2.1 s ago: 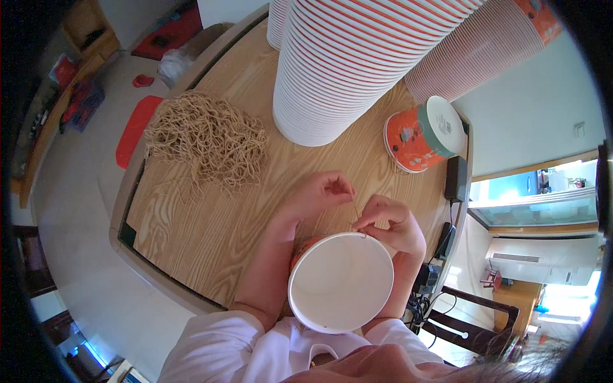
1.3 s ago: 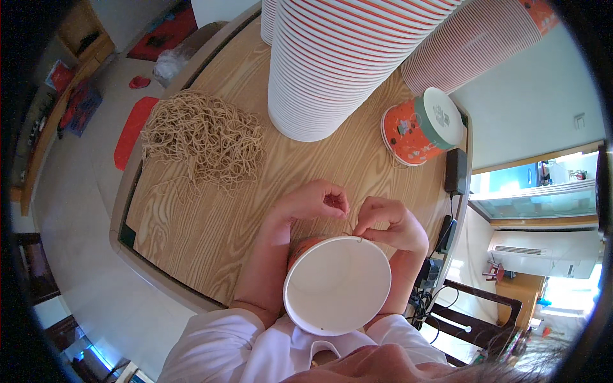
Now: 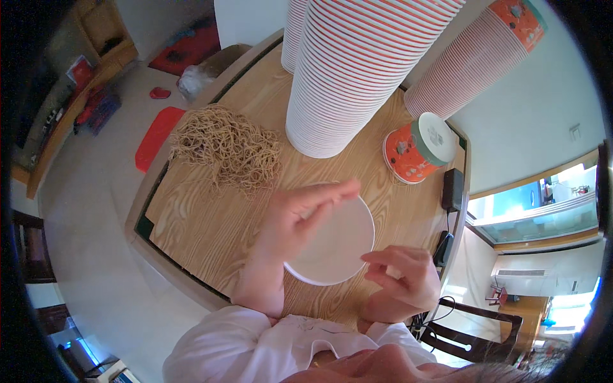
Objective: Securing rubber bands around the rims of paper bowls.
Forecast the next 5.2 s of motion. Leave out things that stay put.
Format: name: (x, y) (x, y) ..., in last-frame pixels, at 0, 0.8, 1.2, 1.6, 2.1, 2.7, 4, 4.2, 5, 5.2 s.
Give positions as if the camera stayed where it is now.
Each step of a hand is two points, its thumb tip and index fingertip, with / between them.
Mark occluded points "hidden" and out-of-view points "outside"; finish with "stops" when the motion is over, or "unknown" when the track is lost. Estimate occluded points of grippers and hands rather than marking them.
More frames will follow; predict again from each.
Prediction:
orange paper bowl with white interior: (330, 237) (330, 237) (330, 237) (336, 265) (343, 273) (344, 274) (350, 275) stops
piece of tan twine: (362, 225) (367, 217) (364, 245) (359, 276) (362, 233) (368, 241) (370, 238) (370, 240) (370, 235) (372, 235)
left hand: (333, 207)/(348, 176) (345, 218)/(344, 208) (356, 265)/(373, 220) (323, 224)/(327, 198) (354, 241)/(358, 226) (359, 243)/(355, 237) (370, 248)/(367, 231) (364, 246)/(364, 235) stops
right hand: (367, 279)/(361, 264) (384, 221)/(391, 214) (446, 298)/(419, 301) (375, 251)/(384, 242) (370, 240)/(379, 232) (371, 244)/(381, 240) (362, 240)/(376, 240) (368, 244)/(379, 241) (376, 237)/(382, 235) (379, 235)/(385, 233)

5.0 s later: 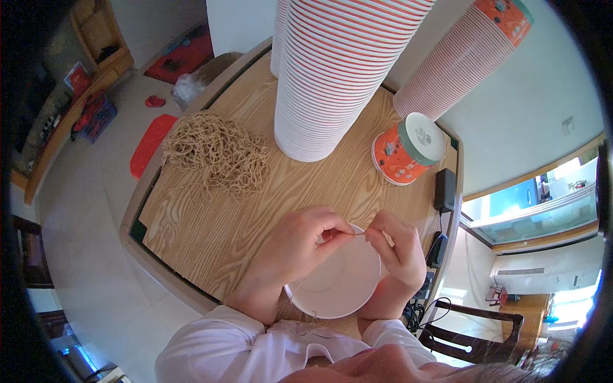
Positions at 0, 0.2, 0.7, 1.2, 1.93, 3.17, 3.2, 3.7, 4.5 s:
orange paper bowl with white interior: (333, 273) (335, 274) (334, 274) (338, 249) (327, 244) (341, 244) (342, 245) (336, 248) (324, 245)
piece of tan twine: (356, 235) (358, 234) (357, 236) (342, 224) (356, 211) (372, 229) (373, 229) (370, 229) (357, 208)
left hand: (348, 240)/(347, 234) (349, 241)/(348, 234) (351, 242)/(349, 235) (334, 228)/(334, 222) (349, 215)/(345, 209) (358, 232)/(360, 225) (359, 233)/(361, 226) (361, 238)/(364, 229) (347, 218)/(350, 210)
right hand: (362, 236)/(369, 234) (366, 234)/(372, 232) (361, 241)/(367, 236) (366, 225)/(370, 215) (369, 221)/(371, 212) (380, 234)/(384, 218) (379, 234)/(383, 218) (375, 229)/(378, 223) (368, 212)/(365, 204)

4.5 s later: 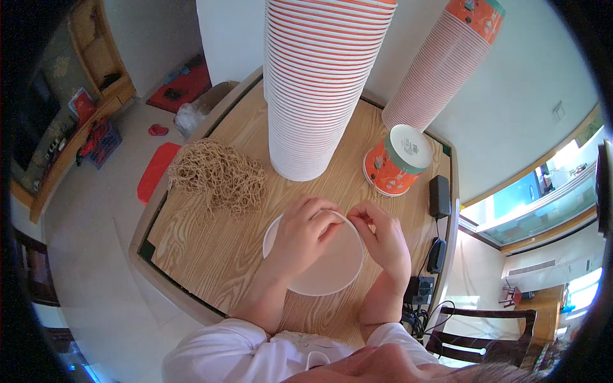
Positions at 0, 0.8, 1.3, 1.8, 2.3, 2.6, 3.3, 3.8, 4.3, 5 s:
orange paper bowl with white interior: (316, 253) (313, 254) (330, 275) (342, 305) (341, 289) (330, 284) (334, 289) stops
piece of tan twine: (345, 218) (343, 217) (338, 228) (319, 280) (320, 268) (313, 259) (342, 266) (329, 260) (323, 268) (323, 267)
left hand: (336, 228)/(337, 220) (330, 229)/(331, 217) (324, 236)/(325, 230) (336, 261)/(337, 255) (324, 236)/(322, 233) (318, 239)/(328, 238) (340, 250)/(346, 250) (339, 226)/(345, 231) (341, 237)/(350, 231) (341, 240)/(342, 235)
right hand: (356, 221)/(353, 214) (355, 212)/(356, 209) (350, 220)/(351, 217) (345, 245)/(341, 240) (349, 232)/(348, 230) (347, 225)/(347, 224) (346, 226)/(346, 224) (356, 225)/(358, 219) (358, 225)/(360, 221) (352, 233)/(349, 218)

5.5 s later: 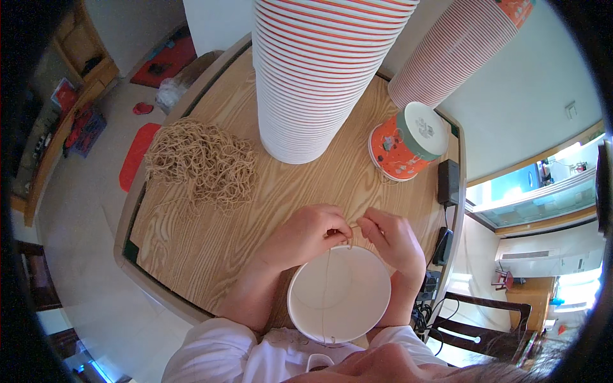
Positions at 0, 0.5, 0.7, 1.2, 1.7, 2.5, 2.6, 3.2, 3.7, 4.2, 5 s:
piece of tan twine: (327, 273) (319, 275) (318, 272) (322, 273) (320, 272) (328, 272) (332, 270) (329, 268) (330, 269) (334, 270) (340, 266)
left hand: (346, 239)/(345, 235) (346, 238)/(344, 232) (346, 221)/(350, 228) (332, 228)/(343, 226) (337, 222)/(342, 230) (341, 228)/(347, 222) (342, 231)/(346, 223) (338, 229)/(339, 224) (338, 225)/(339, 220) (345, 231)/(349, 224) (340, 224)/(341, 221)
right hand: (360, 228)/(366, 228) (361, 233)/(364, 227) (358, 238)/(360, 230) (355, 237)/(360, 231) (354, 237)/(360, 232) (351, 231)/(358, 221) (348, 229)/(354, 217) (348, 232)/(349, 220) (350, 230)/(350, 220) (351, 227)/(351, 217) (361, 226)/(360, 217)

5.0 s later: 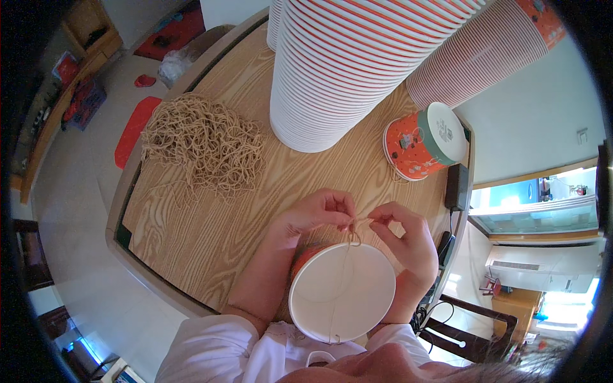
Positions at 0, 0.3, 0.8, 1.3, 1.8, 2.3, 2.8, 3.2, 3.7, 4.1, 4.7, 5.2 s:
piece of tan twine: (347, 268) (343, 271) (348, 273) (350, 272) (337, 269) (335, 273) (336, 273) (334, 277) stops
left hand: (350, 223)/(351, 219) (347, 215)/(348, 213) (343, 204)/(344, 205) (348, 230)/(356, 216) (350, 239)/(356, 217) (348, 239)/(351, 222) (354, 239)/(356, 237) (342, 249)/(342, 234) (342, 252)/(344, 227) (338, 247)/(340, 224) (328, 245)/(324, 239) (340, 252)/(343, 230)
right hand: (373, 229)/(373, 219) (356, 252)/(352, 235) (363, 247)/(367, 238) (364, 235)/(368, 226) (374, 238)/(375, 227) (368, 237)/(363, 228) (365, 221)/(367, 211) (345, 244)/(352, 229) stops

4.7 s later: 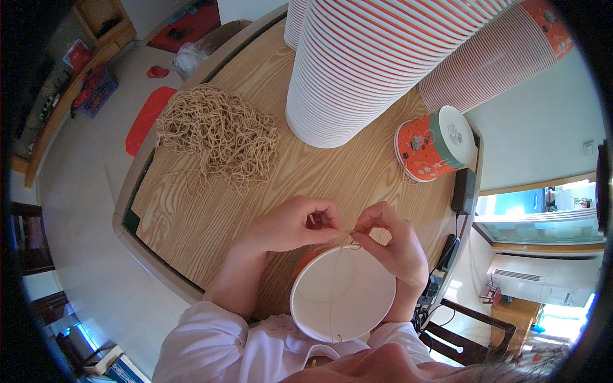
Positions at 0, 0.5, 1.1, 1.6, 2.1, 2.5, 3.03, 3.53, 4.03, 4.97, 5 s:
piece of tan twine: (336, 268) (339, 270) (335, 272) (337, 272) (337, 271) (341, 273) (356, 274) stops
left hand: (339, 237)/(334, 231) (350, 245)/(354, 223) (347, 243)/(346, 229) (343, 239)/(342, 230) (337, 237)/(333, 229) (336, 229)/(335, 222) (360, 243)/(366, 237) (353, 248)/(353, 244) (355, 244)/(358, 236) (358, 231)/(355, 235) (358, 230)/(355, 235)
right hand: (355, 239)/(362, 224) (358, 240)/(363, 226) (356, 241)/(362, 230) (357, 241)/(362, 230) (356, 240)/(361, 228) (355, 254)/(354, 242) (363, 246)/(365, 240) (367, 251)/(367, 244) (369, 241)/(369, 234) (373, 236)/(376, 229) (372, 236)/(376, 229)

